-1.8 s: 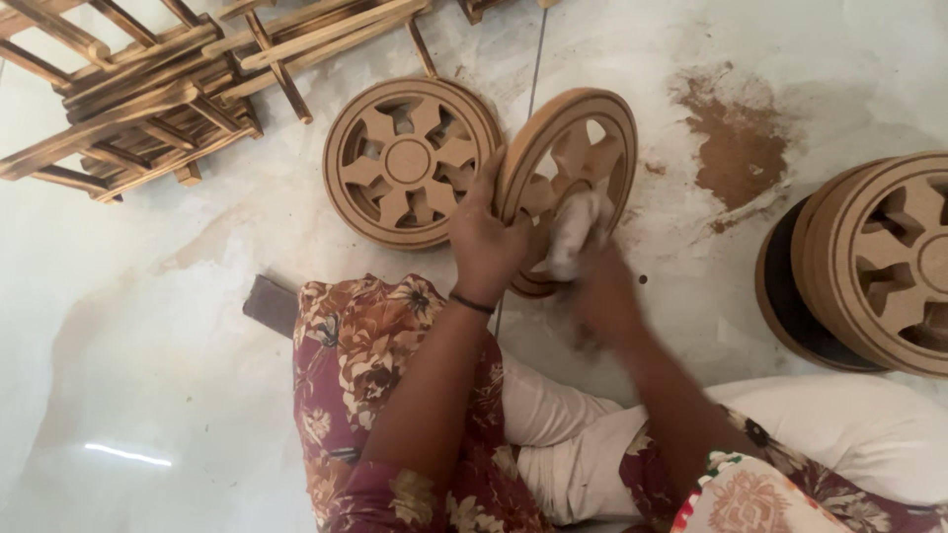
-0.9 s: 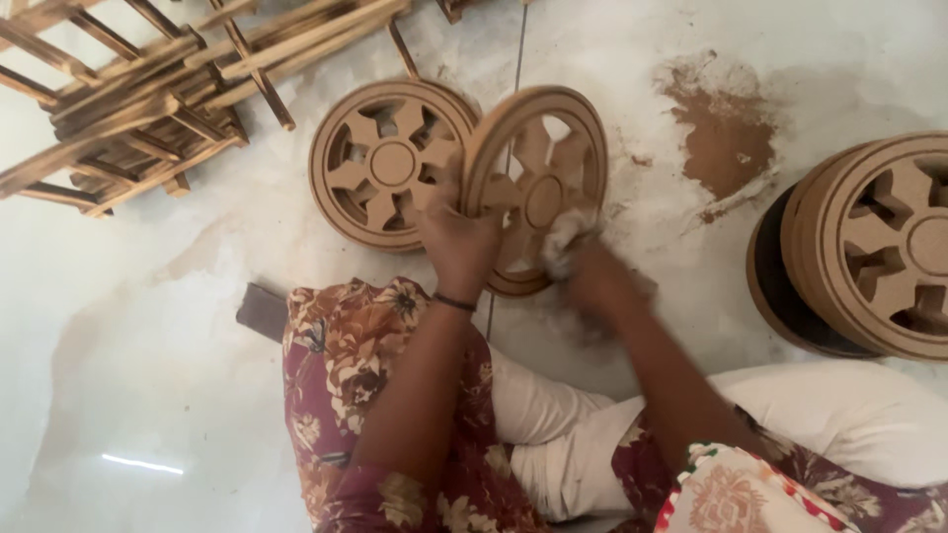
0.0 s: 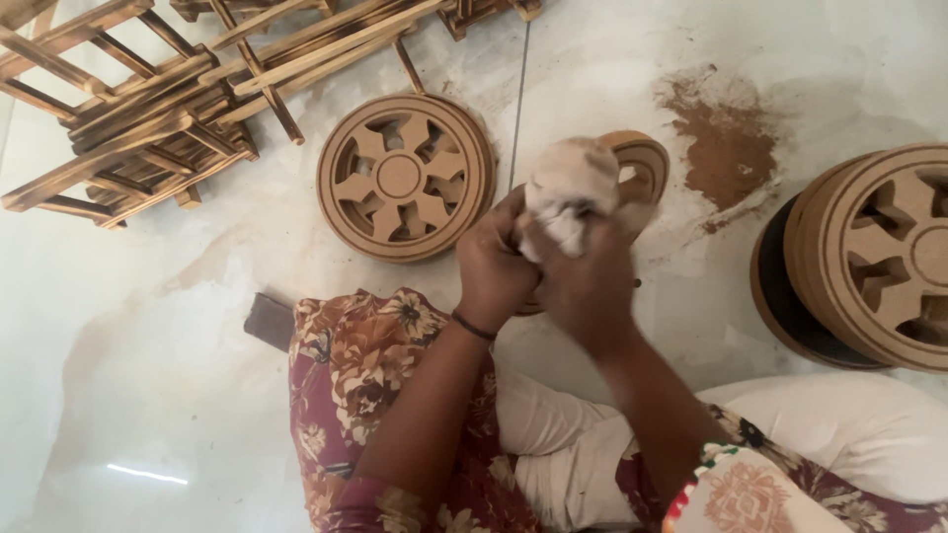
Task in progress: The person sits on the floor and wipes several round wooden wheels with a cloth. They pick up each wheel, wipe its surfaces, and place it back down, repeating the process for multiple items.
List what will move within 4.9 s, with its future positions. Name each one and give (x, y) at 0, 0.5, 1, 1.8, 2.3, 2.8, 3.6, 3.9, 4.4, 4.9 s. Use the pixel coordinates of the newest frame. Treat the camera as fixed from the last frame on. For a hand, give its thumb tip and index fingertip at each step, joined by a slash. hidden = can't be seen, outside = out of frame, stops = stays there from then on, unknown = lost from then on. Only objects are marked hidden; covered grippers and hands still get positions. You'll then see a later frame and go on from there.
round wooden wheel with cut-out spokes: (592, 215) (599, 220) (613, 219) (611, 237) (587, 224) (598, 226) (579, 210) (564, 215) (545, 215) (554, 210)
crumpled off-white cloth: (573, 192) (644, 149) (651, 144) (505, 235) (578, 169) (669, 166) (534, 180) (661, 164) (589, 172) (597, 187)
left hand: (544, 244)/(528, 183) (550, 246)/(550, 189) (550, 254)/(556, 201) (552, 254)/(540, 217) (553, 246)/(538, 230) (549, 251)/(533, 213) (537, 242)/(504, 190) (522, 227)/(488, 176) (506, 219)/(478, 194) (510, 208)/(495, 196)
right hand: (555, 253)/(550, 208) (623, 223)/(614, 186) (641, 208)/(641, 170) (576, 221)/(577, 197) (590, 208)/(615, 152) (698, 164)/(708, 148) (540, 222)/(542, 207) (625, 165)/(660, 134) (576, 219)/(594, 211) (572, 213)/(616, 172)

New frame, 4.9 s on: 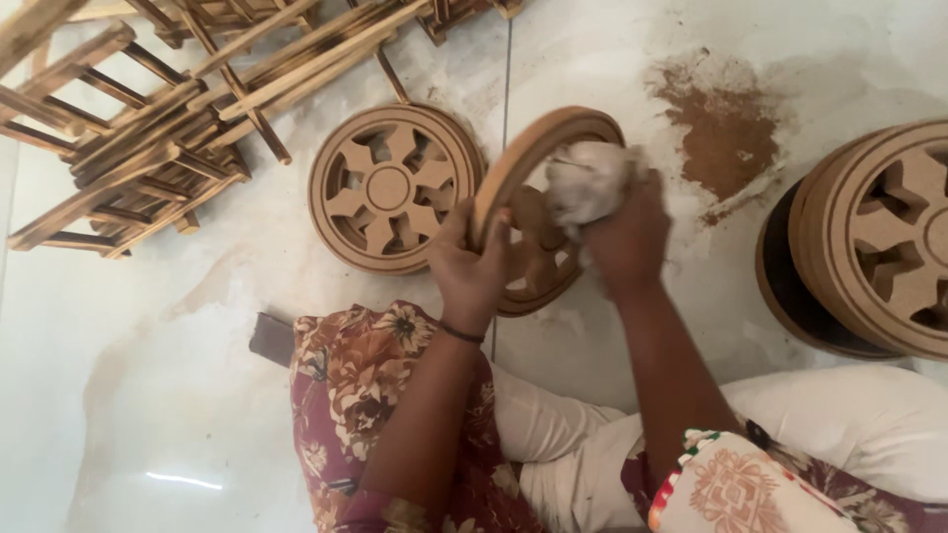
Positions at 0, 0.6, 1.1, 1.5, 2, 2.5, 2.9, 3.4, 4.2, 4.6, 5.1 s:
round wooden wheel with cut-out spokes: (547, 212) (560, 225) (589, 302) (567, 260) (557, 220) (572, 215) (559, 224) (593, 219) (627, 237) (610, 226) (558, 208)
crumpled off-white cloth: (591, 184) (636, 165) (655, 199) (620, 195) (561, 261) (569, 225) (583, 276) (598, 233) (694, 240) (610, 239) (531, 251)
left hand: (501, 212)/(486, 201) (523, 216)/(498, 192) (563, 270)/(543, 198) (528, 285)/(540, 233) (518, 271)/(522, 228) (529, 266)/(537, 214) (508, 262)/(516, 215) (540, 282)/(554, 229) (537, 288)/(567, 238) (555, 268)/(561, 241) (487, 255)/(501, 212)
right hand: (567, 212)/(609, 166) (637, 234)/(644, 191) (658, 249)/(669, 209) (595, 234)/(623, 216) (558, 314)/(564, 258) (548, 275)/(553, 229) (576, 297)/(578, 248) (571, 270)/(576, 234) (700, 218)/(710, 178) (602, 253)/(603, 228) (514, 299)/(518, 244)

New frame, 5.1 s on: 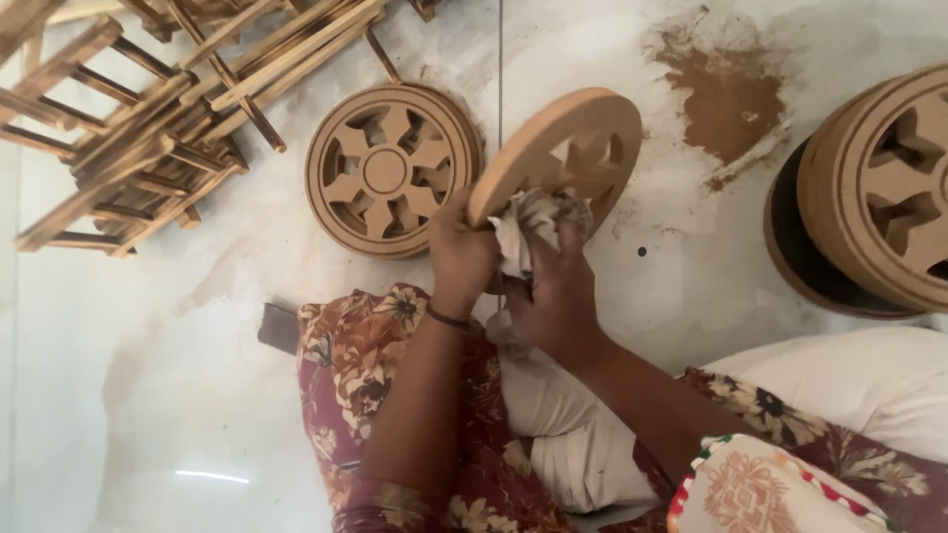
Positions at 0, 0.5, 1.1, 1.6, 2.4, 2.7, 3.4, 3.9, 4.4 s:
round wooden wheel with cut-out spokes: (557, 178) (521, 179) (546, 184) (562, 187) (539, 164) (599, 161) outside (945, 190) (945, 190)
crumpled off-white cloth: (533, 227) (490, 247) (547, 236) (617, 173) (753, 219) outside outside (854, 134) (560, 221)
left hand: (489, 233)/(500, 189) (460, 208)/(459, 188) (491, 209)/(477, 184) (503, 215)/(496, 190) (490, 209)/(483, 184) (558, 216)/(537, 184) (849, 264)/(905, 220) (693, 335)/(695, 261) (573, 215)/(570, 186)
right hand: (518, 277)/(519, 220) (499, 293)/(497, 241) (576, 250)/(572, 234) (602, 179)/(626, 132) (845, 174)/(875, 111) outside outside (915, 141)/outside (561, 279)/(574, 197)

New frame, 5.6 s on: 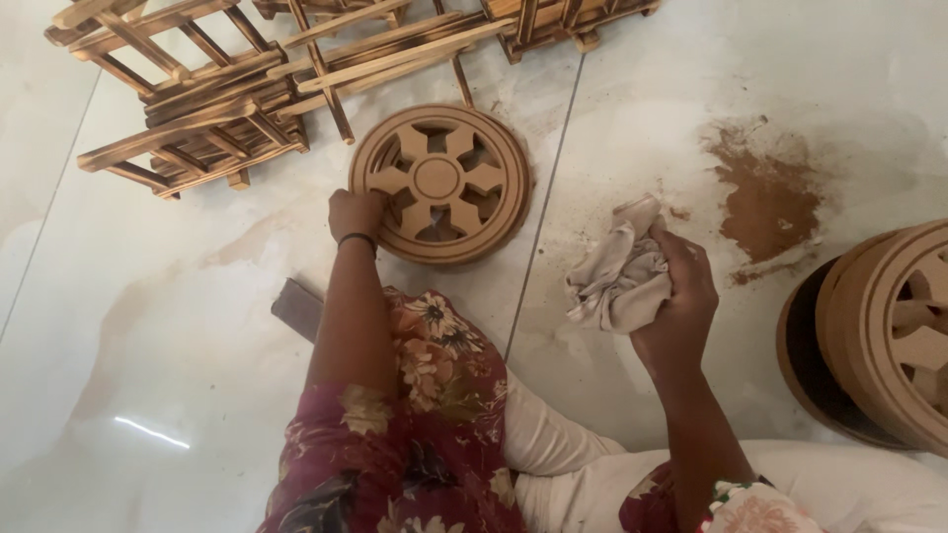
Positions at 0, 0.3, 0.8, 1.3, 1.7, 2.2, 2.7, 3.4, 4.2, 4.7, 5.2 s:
round wooden wheel with cut-out spokes: (436, 179) (444, 168) (588, 259) (616, 268) (628, 245) (618, 235) (624, 232) (640, 248) (614, 231) (597, 218) (577, 220)
crumpled off-white cloth: (622, 274) (647, 251) (694, 239) (647, 258) (612, 282) (601, 283) (618, 278) (689, 260) (579, 263) (534, 270) (522, 279)
left hand: (393, 191)/(369, 194) (395, 176)/(373, 167) (537, 262)/(536, 221) (563, 285)/(565, 245) (567, 278)/(571, 245) (556, 264)/(565, 238) (565, 263)/(574, 236) (573, 263)/(585, 250) (552, 250)/(560, 221) (537, 213)/(537, 193) (534, 210)/(521, 191)
right hand: (625, 273)/(654, 227) (651, 250)/(690, 208) (707, 236)/(745, 218) (640, 270)/(657, 234) (604, 278)/(622, 245) (588, 282)/(607, 255) (608, 273)/(651, 252) (694, 240)/(706, 222) (604, 254)/(624, 230) (525, 293)/(551, 254) (499, 312)/(526, 274)

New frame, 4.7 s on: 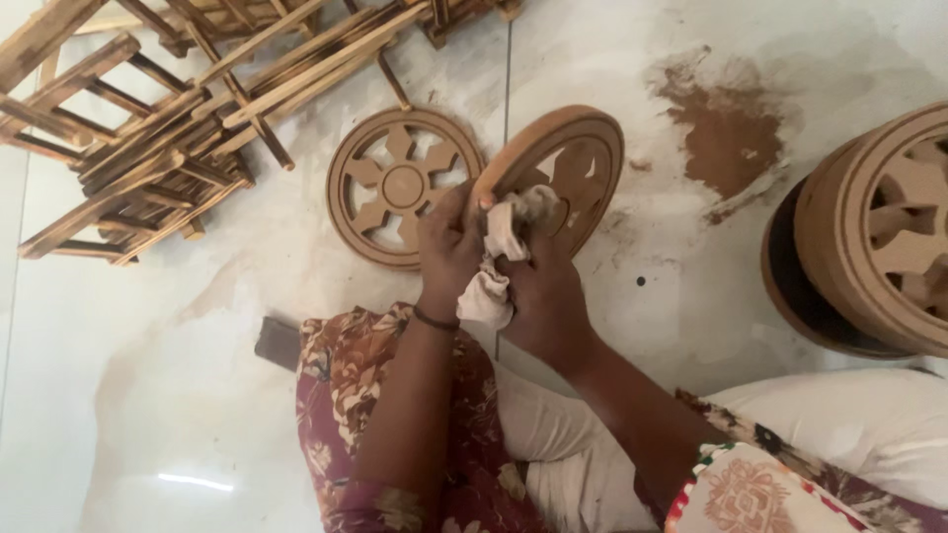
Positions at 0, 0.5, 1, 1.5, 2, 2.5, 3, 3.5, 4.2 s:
round wooden wheel with cut-out spokes: (548, 190) (529, 195) (535, 196) (527, 202) (554, 207) (570, 209) (574, 214) (558, 244) (563, 231)
crumpled off-white cloth: (501, 255) (493, 266) (629, 167) (532, 250) (626, 188) (632, 170) (648, 192) (840, 217) (557, 242)
left hand: (489, 196)/(486, 176) (486, 194)/(470, 177) (492, 188)/(462, 174) (481, 190)/(455, 178) (516, 209)/(492, 168) (521, 228)/(519, 173) (523, 236)/(523, 185) (518, 229)/(506, 180) (514, 220)/(507, 242)
right hand: (497, 280)/(513, 235) (477, 303)/(497, 260) (599, 210)/(635, 182) (512, 308)/(528, 277) (606, 204)/(631, 183) (620, 182)/(629, 151) (642, 200)/(654, 161) (838, 235)/(877, 201) (552, 274)/(569, 230)

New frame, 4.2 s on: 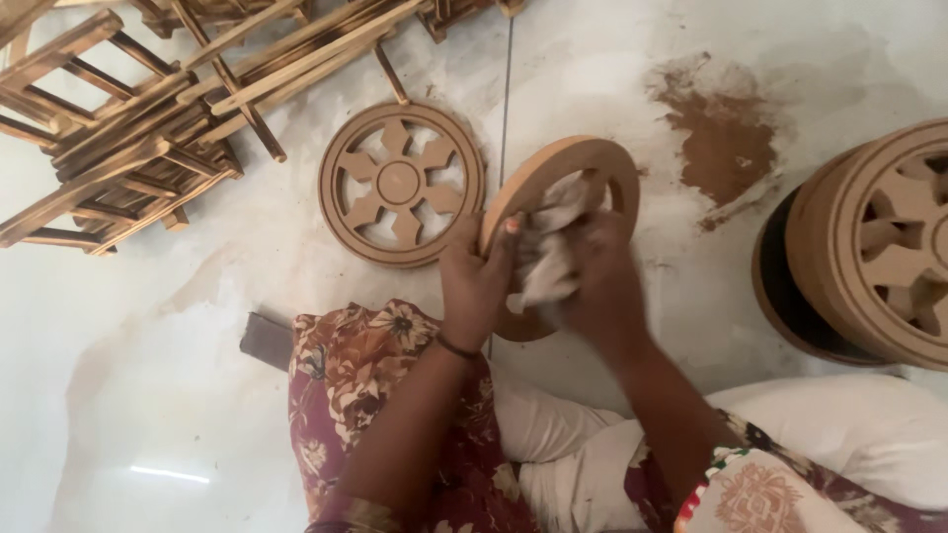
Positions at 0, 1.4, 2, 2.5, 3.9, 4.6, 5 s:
round wooden wheel with cut-out spokes: (560, 234) (539, 220) (589, 228) (582, 230) (565, 222) (546, 218) (560, 240)
crumpled off-white cloth: (552, 244) (604, 226) (684, 188) (682, 185) (591, 197) (566, 189) (578, 182)
left hand: (511, 221)/(502, 243) (477, 199)/(475, 212) (553, 250)/(526, 246) (526, 249)/(518, 230) (505, 238)/(495, 220) (499, 245)/(482, 219) (528, 251)/(512, 232)
right hand: (546, 276)/(566, 233) (596, 272)/(610, 245) (651, 204)/(681, 162) (646, 207)/(668, 155) (583, 238)/(576, 216) (558, 234)/(561, 206) (564, 232)/(574, 194)

